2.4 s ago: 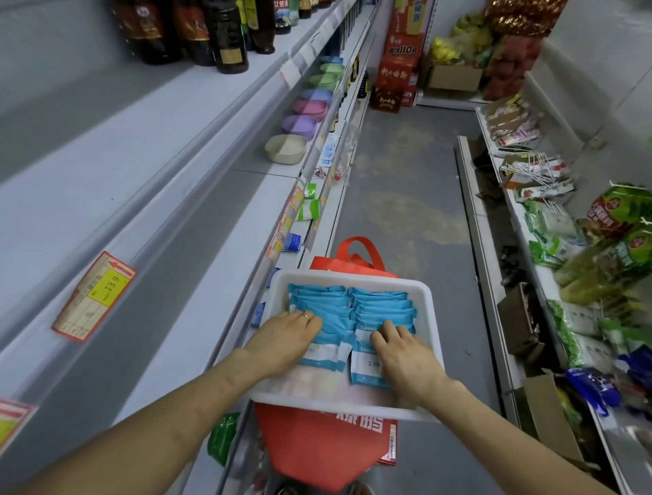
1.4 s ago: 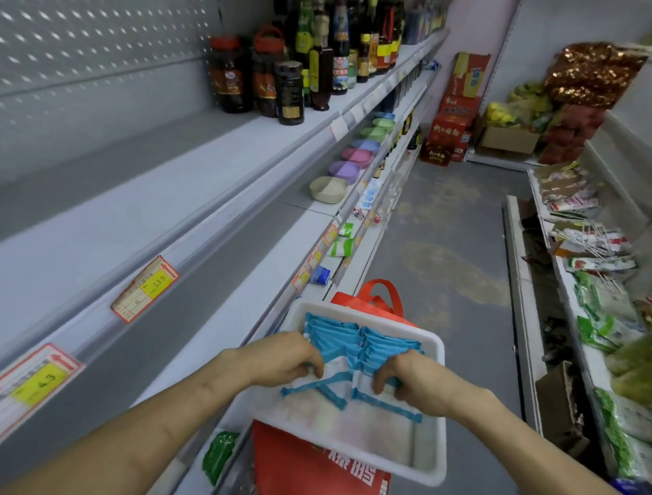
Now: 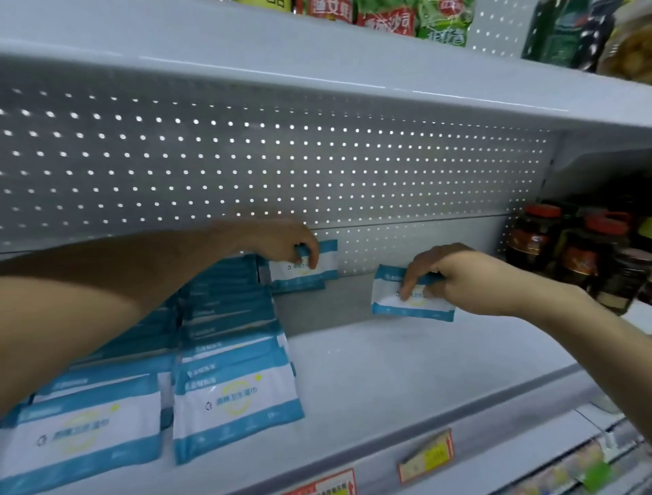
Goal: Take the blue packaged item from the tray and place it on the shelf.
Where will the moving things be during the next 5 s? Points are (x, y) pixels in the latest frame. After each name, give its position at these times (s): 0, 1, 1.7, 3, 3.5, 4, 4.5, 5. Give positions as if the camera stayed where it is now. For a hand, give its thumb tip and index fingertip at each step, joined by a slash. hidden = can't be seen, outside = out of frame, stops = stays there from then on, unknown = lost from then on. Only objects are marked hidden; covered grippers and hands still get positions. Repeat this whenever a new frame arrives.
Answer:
blue and white wipes packet: (304, 263) (290, 264) hidden hidden hidden hidden hidden hidden
blue and white wipes packet: (413, 294) (301, 283) (303, 289) stops
left hand: (296, 261)/(308, 269) (234, 232)/(254, 243) (345, 264)/(361, 269) outside outside outside outside (611, 491)/outside
right hand: (428, 290)/(404, 298) (319, 273)/(294, 284) (404, 295)/(384, 281) outside outside outside outside outside

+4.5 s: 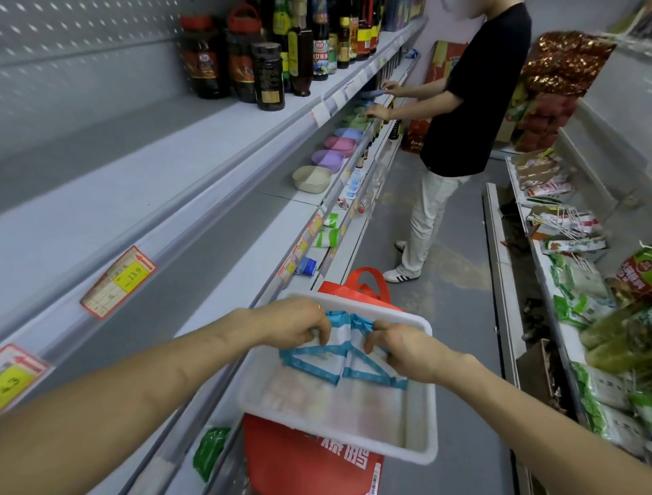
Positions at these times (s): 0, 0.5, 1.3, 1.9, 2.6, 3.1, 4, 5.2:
blue and white wipes packet: (316, 341) (266, 219) outside outside hidden hidden hidden hidden
blue and white wipes packet: (377, 351) (342, 214) (75, 148) outside outside outside stops
left hand: (313, 334)/(325, 343) (260, 213)/(279, 217) outside outside outside outside (313, 307)/(325, 306) (300, 360)/(315, 355)
right hand: (395, 357)/(369, 350) (356, 208)/(326, 207) (101, 140)/(56, 152) outside outside (42, 158)/outside (378, 324)/(367, 312) (383, 364)/(374, 351)

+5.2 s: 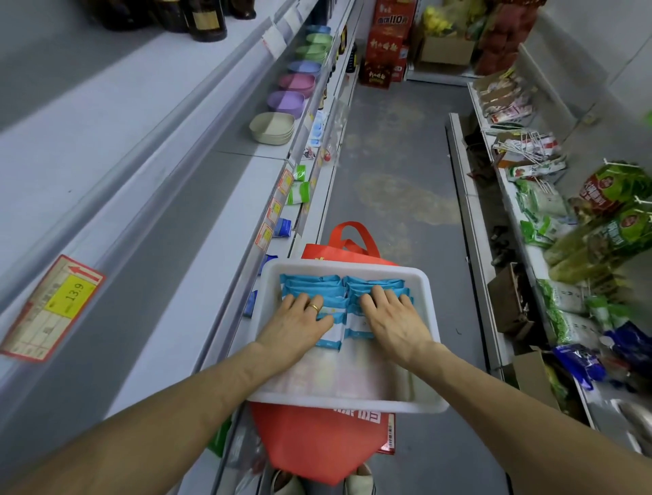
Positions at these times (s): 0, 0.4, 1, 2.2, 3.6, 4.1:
blue and white wipes packet: (314, 332) (310, 341) (260, 252) outside outside hidden
blue and white wipes packet: (373, 325) (373, 328) (336, 239) outside outside outside
left hand: (298, 333)/(313, 325) (295, 346)/(305, 345) (247, 254)/(267, 252) outside unknown
right hand: (384, 322)/(373, 311) (381, 342)/(373, 330) (359, 232)/(334, 242) outside outside outside

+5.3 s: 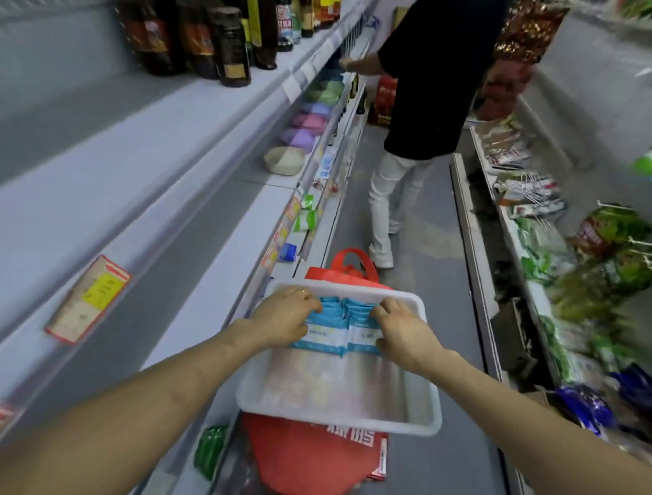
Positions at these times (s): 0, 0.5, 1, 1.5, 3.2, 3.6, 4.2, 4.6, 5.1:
blue and white wipes packet: (373, 338) (373, 338) (374, 340) (382, 340) outside outside outside outside outside
left hand: (303, 323)/(318, 307) (306, 342)/(324, 315) (308, 339)/(322, 327) (292, 332)/(307, 336) unknown
right hand: (388, 343)/(383, 325) (392, 347)/(381, 327) (383, 337)/(377, 331) (401, 332)/(376, 332) outside outside outside (162, 169)/(130, 171) (331, 237)/(315, 225)

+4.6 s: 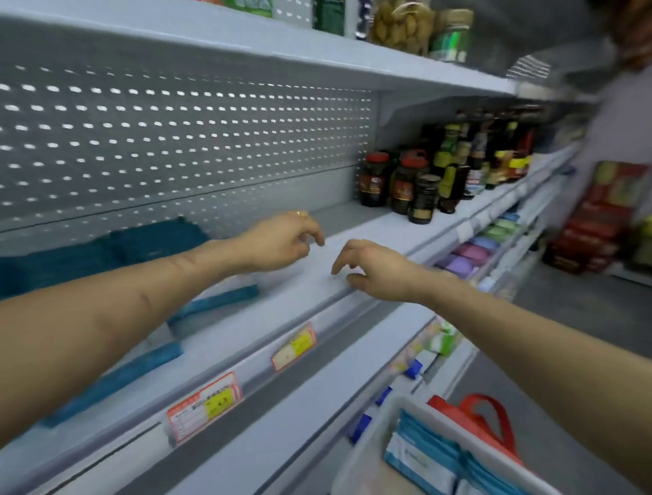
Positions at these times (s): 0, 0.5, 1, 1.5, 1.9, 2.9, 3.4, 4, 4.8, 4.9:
blue and white wipes packet: (420, 464) (420, 464) (420, 464) (429, 471) (429, 471) (425, 327) (307, 247) (209, 291) hidden hidden
blue and white wipes packet: hidden outside outside outside outside (494, 352) (388, 265) (270, 264) (228, 301) (229, 298)
left hand: (309, 251)/(326, 249) (403, 321)/(413, 318) (421, 440)/(439, 434) (402, 469)/(429, 455) (405, 463)/(426, 463) (414, 320)/(436, 329) (298, 246)/(315, 245) (203, 286)/(221, 281) (209, 227)/(235, 228) (246, 223)/(268, 224)
right hand: (360, 278)/(341, 274) (473, 376)/(458, 358) outside/(498, 482) outside outside (519, 346)/(472, 339) (406, 246)/(364, 263) (291, 244)/(247, 270) (247, 286)/(240, 296) (283, 277)/(271, 285)

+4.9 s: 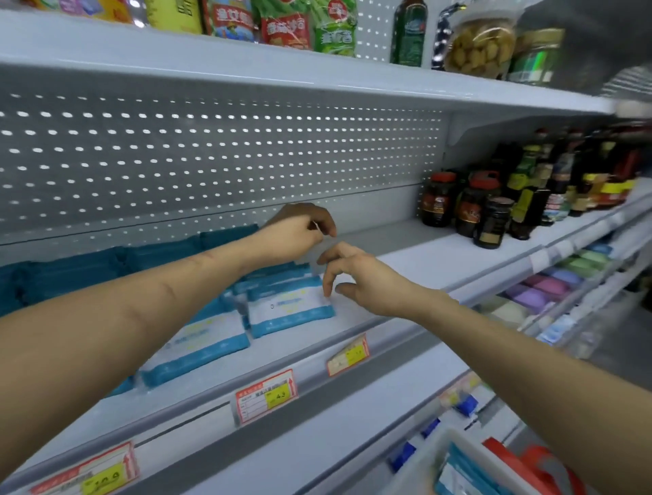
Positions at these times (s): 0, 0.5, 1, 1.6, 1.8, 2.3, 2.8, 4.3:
blue and white wipes packet: outside outside outside outside outside outside outside (58, 330)
blue and white wipes packet: outside outside outside outside outside outside outside (304, 309)
left hand: (313, 234)/(332, 237) (476, 345)/(500, 336) (483, 490)/(507, 489) outside outside outside outside/(519, 487) (44, 338)/(106, 320)
right hand: (341, 288)/(330, 294) (562, 379)/(545, 353) outside outside outside outside outside (317, 295)/(287, 306)

